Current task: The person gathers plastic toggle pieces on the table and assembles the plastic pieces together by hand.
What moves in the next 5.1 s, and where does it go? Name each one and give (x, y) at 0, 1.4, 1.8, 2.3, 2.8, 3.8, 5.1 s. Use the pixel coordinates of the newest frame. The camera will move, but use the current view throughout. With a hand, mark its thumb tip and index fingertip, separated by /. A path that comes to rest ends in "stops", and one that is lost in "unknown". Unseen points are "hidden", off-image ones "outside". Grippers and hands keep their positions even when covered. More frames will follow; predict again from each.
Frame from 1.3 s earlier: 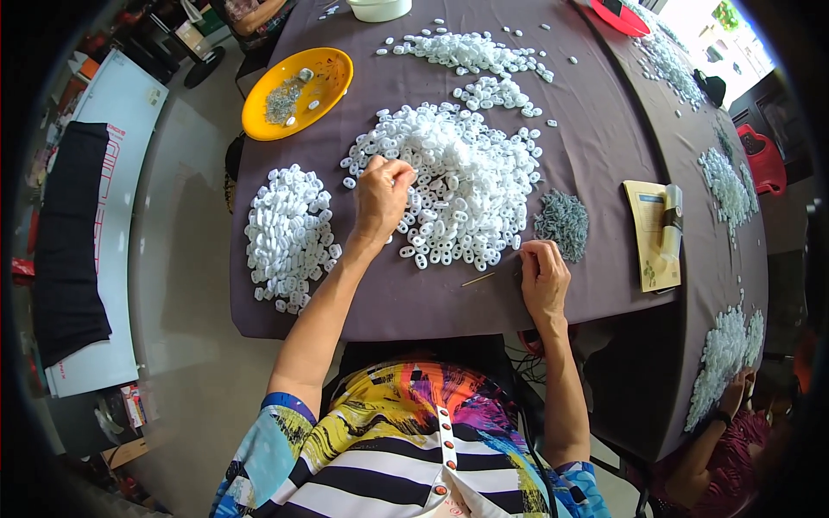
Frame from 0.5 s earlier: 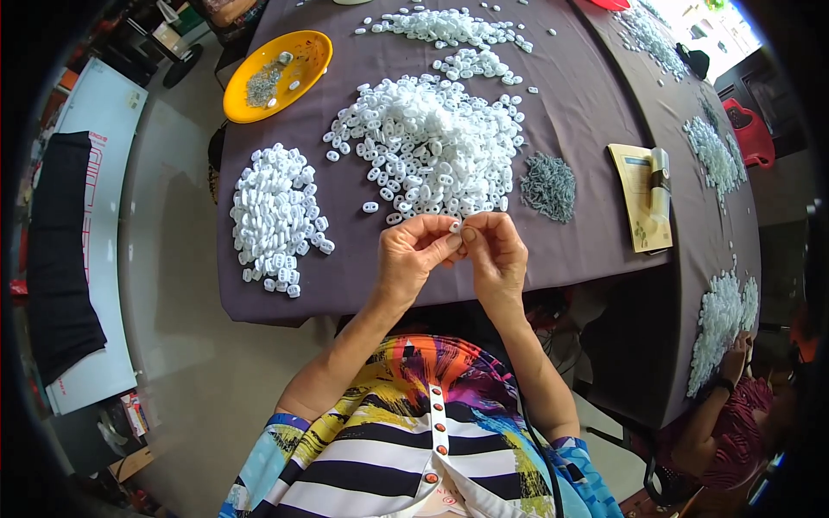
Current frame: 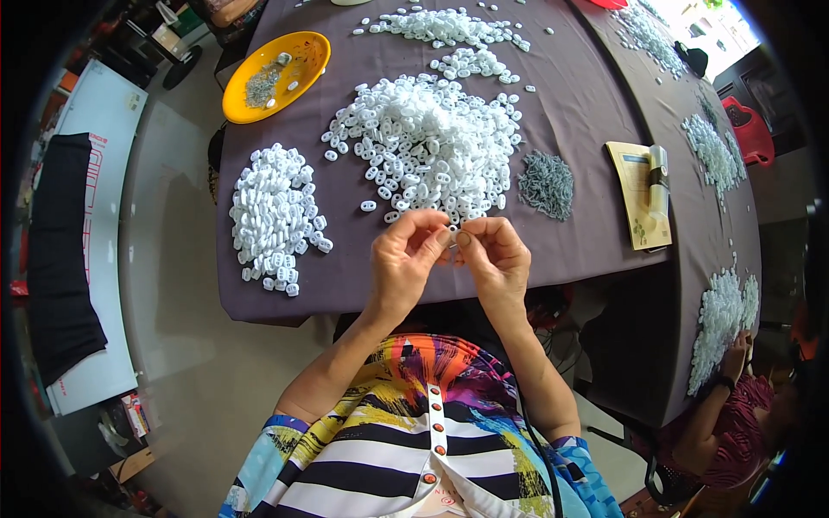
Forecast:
small white plastic toggle plunger: (451, 231) (444, 240) (445, 244) (437, 236) (427, 232) (391, 234) (419, 215)
small metal spring: (457, 233) (450, 244) (450, 246) (441, 238) (432, 238) (394, 232) (424, 216)
left hand: (449, 234)/(450, 223) (443, 240)/(447, 241) (444, 242)/(447, 246) (436, 239)/(442, 241) (424, 232)/(432, 237) (385, 232)/(395, 234) (413, 215)/(423, 214)
right hand: (462, 236)/(464, 230) (457, 245)/(457, 234) (454, 248)/(455, 241) (442, 245)/(447, 229) (441, 244)/(441, 233) (421, 195)/(408, 184) (441, 232)/(436, 217)

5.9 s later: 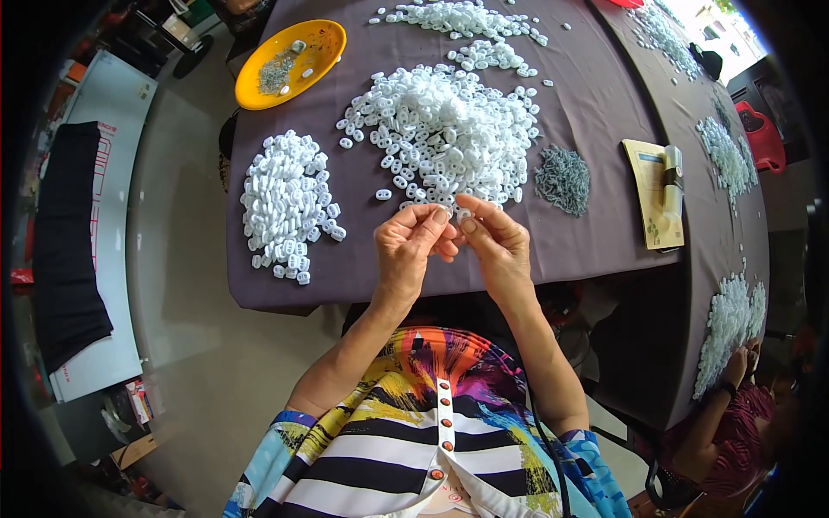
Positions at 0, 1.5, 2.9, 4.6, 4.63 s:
right hand: (465, 221)/(460, 200) (471, 216)/(467, 201) (465, 222)/(457, 204) (450, 236)/(456, 203) (449, 237)/(454, 203)

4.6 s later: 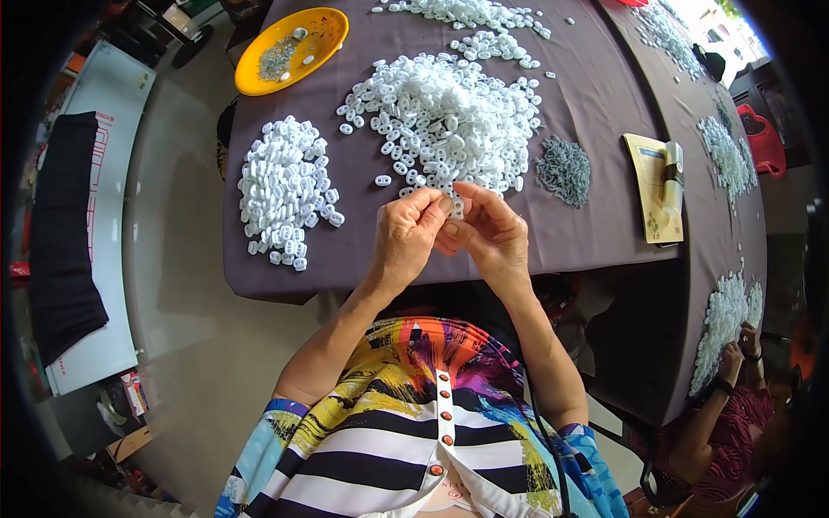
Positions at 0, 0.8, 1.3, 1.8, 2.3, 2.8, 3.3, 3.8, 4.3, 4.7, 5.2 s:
white oval plastic toggle housing: (456, 207) (460, 216) (457, 216) (439, 221) (426, 221) (335, 225) hidden hidden hidden hidden hidden
small white plastic toggle plunger: hidden hidden hidden hidden hidden hidden hidden hidden hidden (412, 146) (442, 220)
left hand: (446, 196)/(455, 208) (452, 204)/(453, 229) (449, 206)/(449, 231) (430, 213)/(435, 237) (420, 214)/(426, 230) (331, 220)/(335, 240) (356, 201)/(352, 203) (425, 169)/(428, 165) (423, 167)/(426, 164) (419, 166)/(416, 155) (436, 219)/(441, 212)
right hand: (449, 223)/(455, 189) (448, 232)/(452, 201) (446, 229)/(450, 202) (435, 232)/(434, 212) (464, 217)/(461, 203) (539, 178)/(540, 176) (545, 175)/(545, 174) (521, 204)/(521, 200) unknown

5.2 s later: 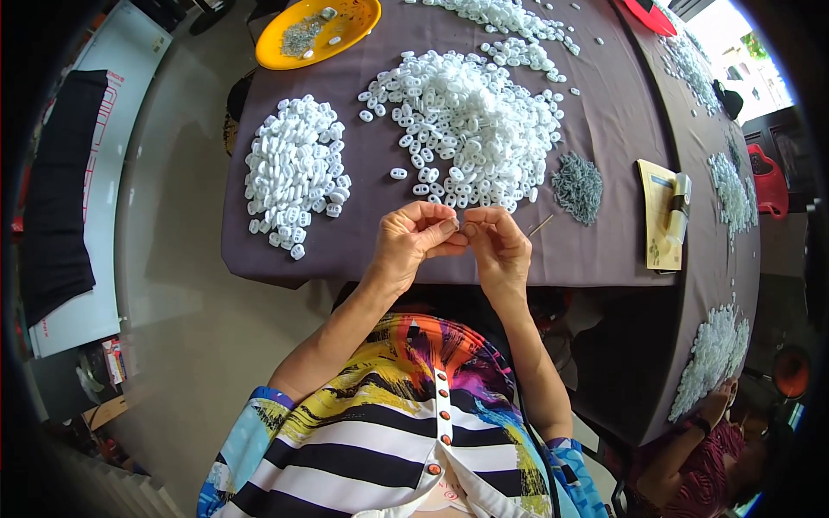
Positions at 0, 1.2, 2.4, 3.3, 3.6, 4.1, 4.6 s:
small white plastic toggle plunger: (456, 223) (459, 230) (410, 204) (458, 217) (455, 218) stops
small metal spring: (462, 225) (463, 233) (413, 201) (463, 215) (460, 215) hidden hidden
left hand: (451, 221)/(455, 214) (457, 225)/(459, 220) (401, 204)/(401, 200) (449, 214)/(448, 208) (450, 216)/(449, 209) (448, 216)/(447, 211) (446, 219)/(440, 211)
right hand: (470, 226)/(468, 219) (466, 231)/(466, 222) (435, 205)/(443, 201) (479, 213)/(479, 200) (476, 217)/(476, 200) (466, 219)/(465, 207) (464, 221)/(464, 207)

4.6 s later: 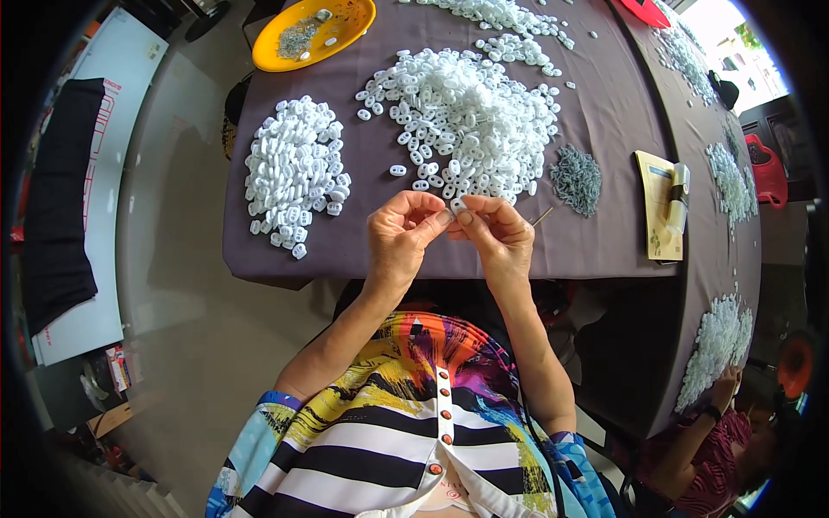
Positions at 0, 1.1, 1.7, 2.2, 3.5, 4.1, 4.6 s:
white oval plastic toggle housing: (457, 206) (459, 204) (463, 208) (467, 206) (464, 221) (455, 223) (448, 224)
left hand: (446, 212)/(440, 205) (450, 204)/(448, 199) (457, 201)/(462, 209) (460, 198)/(464, 207) (461, 210)/(463, 224) (449, 212)/(450, 231) (441, 216)/(446, 232)
right hand: (464, 214)/(464, 200) (464, 215)/(463, 192) (468, 219)/(477, 188) (465, 219)/(470, 194) (453, 233)/(460, 207) (451, 231)/(452, 210) (442, 232)/(443, 215)

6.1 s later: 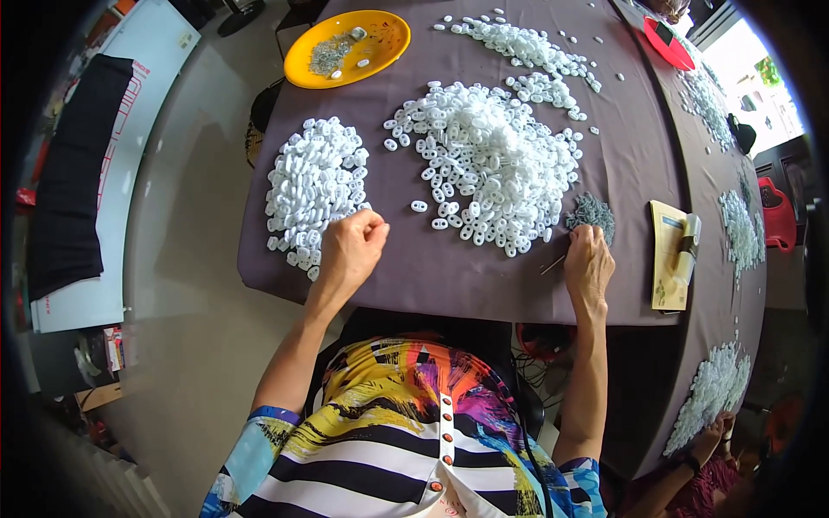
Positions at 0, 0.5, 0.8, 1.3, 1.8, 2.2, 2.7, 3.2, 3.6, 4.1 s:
left hand: (383, 227)/(378, 229) (419, 205)/(413, 208) (417, 202)/(412, 204) (452, 167)/(452, 161) (426, 178)/(430, 170) (436, 158)/(438, 152) (462, 150)/(464, 142) (459, 145)/(457, 143) (467, 183)/(466, 188) (483, 247)/(484, 243)
right hand: (577, 233)/(579, 236) (580, 233)/(583, 233) (574, 244)/(577, 246) (543, 264)/(543, 254) (549, 264)/(550, 255) (549, 263)/(550, 255) (549, 262)/(550, 253) (549, 262)/(551, 253) (549, 262)/(549, 253) (489, 252)/(488, 248)

